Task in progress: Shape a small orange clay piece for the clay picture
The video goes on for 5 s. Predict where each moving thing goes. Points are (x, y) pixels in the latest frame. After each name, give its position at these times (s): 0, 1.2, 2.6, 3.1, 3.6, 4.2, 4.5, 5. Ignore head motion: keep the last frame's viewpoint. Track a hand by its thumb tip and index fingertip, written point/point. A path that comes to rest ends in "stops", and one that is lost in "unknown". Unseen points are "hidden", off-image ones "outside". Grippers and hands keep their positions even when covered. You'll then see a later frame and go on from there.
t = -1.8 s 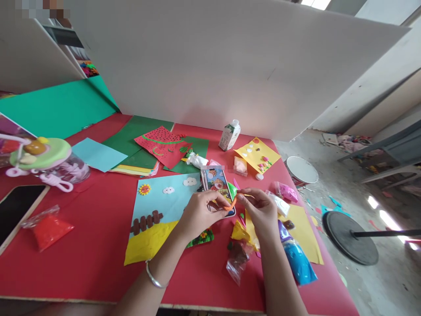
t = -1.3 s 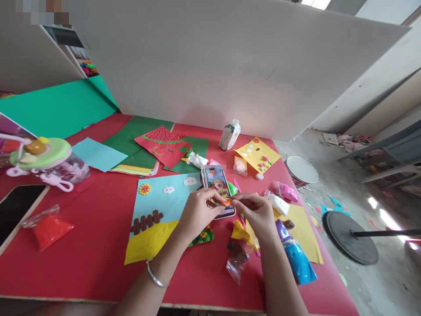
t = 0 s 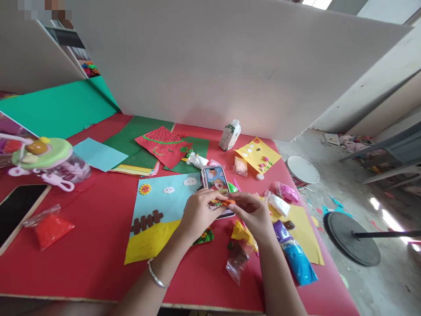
left hand: (227, 204)/(227, 201) (232, 212)/(228, 200) (232, 208)/(226, 202) (234, 214)/(230, 202) (232, 210)/(230, 210) (230, 208)/(227, 210) (231, 211)/(228, 200) (232, 211)/(230, 212)
right hand: (228, 207)/(228, 198) (230, 205)/(228, 202) (228, 207)/(226, 202) (234, 200)/(233, 199) (235, 199)/(239, 196) (235, 200)/(236, 197) (229, 208)/(227, 202) (236, 198)/(238, 196)

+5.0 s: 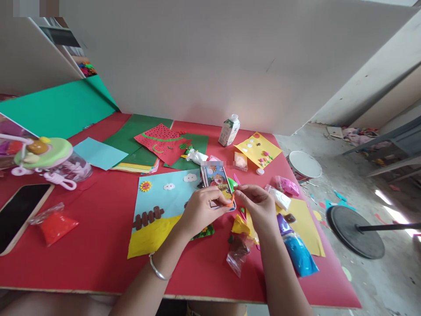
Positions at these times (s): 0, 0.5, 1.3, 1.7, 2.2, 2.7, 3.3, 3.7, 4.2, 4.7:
small orange clay piece: (231, 201) (225, 198) hidden hidden hidden hidden hidden hidden hidden (255, 213)
bag of yellow clay: (242, 226) (242, 226) (242, 226) (242, 226) (257, 231) (268, 220) (250, 216) (255, 220) (254, 220) (253, 202)
left hand: (231, 205)/(228, 206) (228, 198)/(225, 199) (236, 244)/(243, 239) (230, 256)/(238, 250) (252, 233)/(258, 231) (260, 216)/(273, 218) (251, 219)/(249, 218) (246, 223)/(246, 222) (236, 210)/(240, 207) (233, 214)/(240, 203)
right hand: (234, 193)/(236, 190) (233, 193)/(229, 192) (252, 183)/(244, 191) (264, 224)/(249, 209) (270, 241)/(254, 217) (265, 227)/(258, 216) (253, 222)/(254, 197) (255, 222)/(259, 205) (249, 220)/(255, 202) (256, 215)/(265, 198)

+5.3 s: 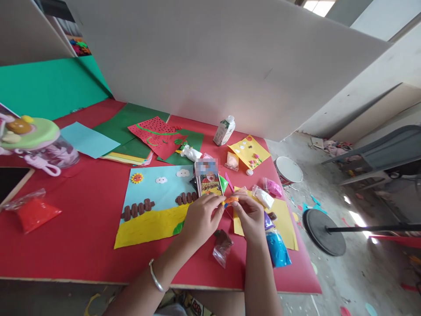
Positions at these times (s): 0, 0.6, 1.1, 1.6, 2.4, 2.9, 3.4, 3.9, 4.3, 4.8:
small orange clay piece: (232, 200) (224, 202) (230, 211) (227, 204) (226, 203) (231, 202) (235, 203) (231, 203) (234, 201) (234, 205)
left hand: (223, 204)/(228, 200) (226, 205)/(228, 195) (224, 208)/(245, 194) (223, 205)/(230, 200) (222, 203)/(228, 201) (223, 205)/(233, 199) (228, 207)/(230, 205) (227, 205)/(226, 200) (226, 204)/(228, 205) (234, 206)/(225, 199)
right hand: (233, 200)/(231, 198) (230, 202)/(229, 204) (229, 209)/(227, 204) (229, 201)/(228, 202) (232, 200)/(224, 200) (235, 206)/(229, 199) (244, 202)/(239, 198) (236, 206)/(229, 196) (238, 203)/(235, 194) (238, 204)/(231, 198)

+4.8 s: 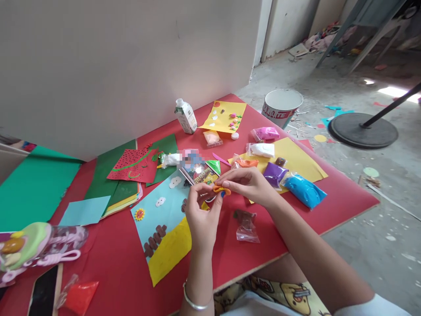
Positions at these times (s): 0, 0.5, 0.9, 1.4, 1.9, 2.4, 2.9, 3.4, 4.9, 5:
left hand: (223, 191)/(214, 189) (221, 193)/(219, 187) (224, 194)/(218, 189) (219, 191)/(218, 190) (216, 190)/(215, 189) (208, 190)/(208, 179) (215, 189)/(214, 188) (220, 190)/(217, 187) (218, 190)/(216, 184) (216, 191)/(215, 187)
right hand: (223, 188)/(217, 184) (223, 193)/(219, 187) (225, 184)/(225, 178) (224, 187)/(221, 180) (222, 198)/(218, 188) (222, 190)/(221, 181) (224, 188)/(223, 180) (222, 191)/(220, 188) stops

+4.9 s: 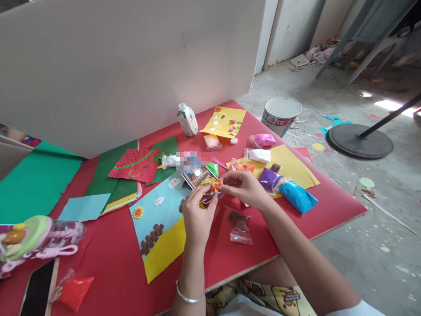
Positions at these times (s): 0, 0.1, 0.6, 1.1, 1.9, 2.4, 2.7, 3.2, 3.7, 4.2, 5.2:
small orange clay piece: (216, 186) (216, 186) (198, 234) (204, 265) (202, 279) (200, 279) (202, 270) (202, 267) (213, 251) (201, 255) (196, 259)
left hand: (215, 192)/(214, 186) (213, 192)/(212, 188) (194, 243)/(190, 231) (202, 278)/(201, 269) (198, 286)/(196, 271) (207, 279)/(201, 270) (206, 272)/(204, 263) (210, 272)/(201, 259) (212, 262)/(214, 248) (200, 260)/(200, 244) (198, 258)/(195, 244)
right hand: (218, 192)/(216, 186) (218, 193)/(215, 188) (199, 241)/(197, 233) (203, 264)/(203, 248) (208, 292)/(206, 266) (208, 293)/(203, 271) (208, 285)/(205, 259) (210, 276)/(204, 259) (214, 252)/(211, 230) (207, 269)/(201, 243) (203, 282)/(196, 250)

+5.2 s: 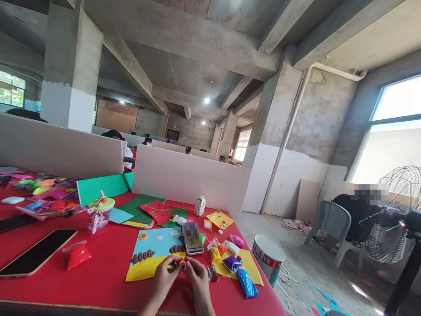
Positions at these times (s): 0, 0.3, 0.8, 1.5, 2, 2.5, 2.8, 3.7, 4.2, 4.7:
small orange clay piece: (182, 262) (183, 263) (184, 264) (186, 262) (187, 267) (193, 263) (188, 265) (188, 267) (188, 266) (190, 263)
left hand: (183, 262)/(182, 262) (182, 258)/(180, 264) (186, 263)/(183, 262) (184, 264)/(183, 261) (188, 266)/(185, 268) (190, 267)/(190, 267) (188, 265)/(187, 265) (189, 266)/(186, 261) (188, 264)/(187, 266) (189, 266)/(189, 263)
right hand: (186, 264)/(184, 258) (185, 263)/(186, 258) (184, 264)/(183, 263) (191, 260)/(192, 261) (189, 266)/(190, 262) (194, 265)/(194, 259) (192, 266)/(192, 260) (190, 267)/(189, 267) (188, 269)/(189, 266) (192, 266)/(192, 264)

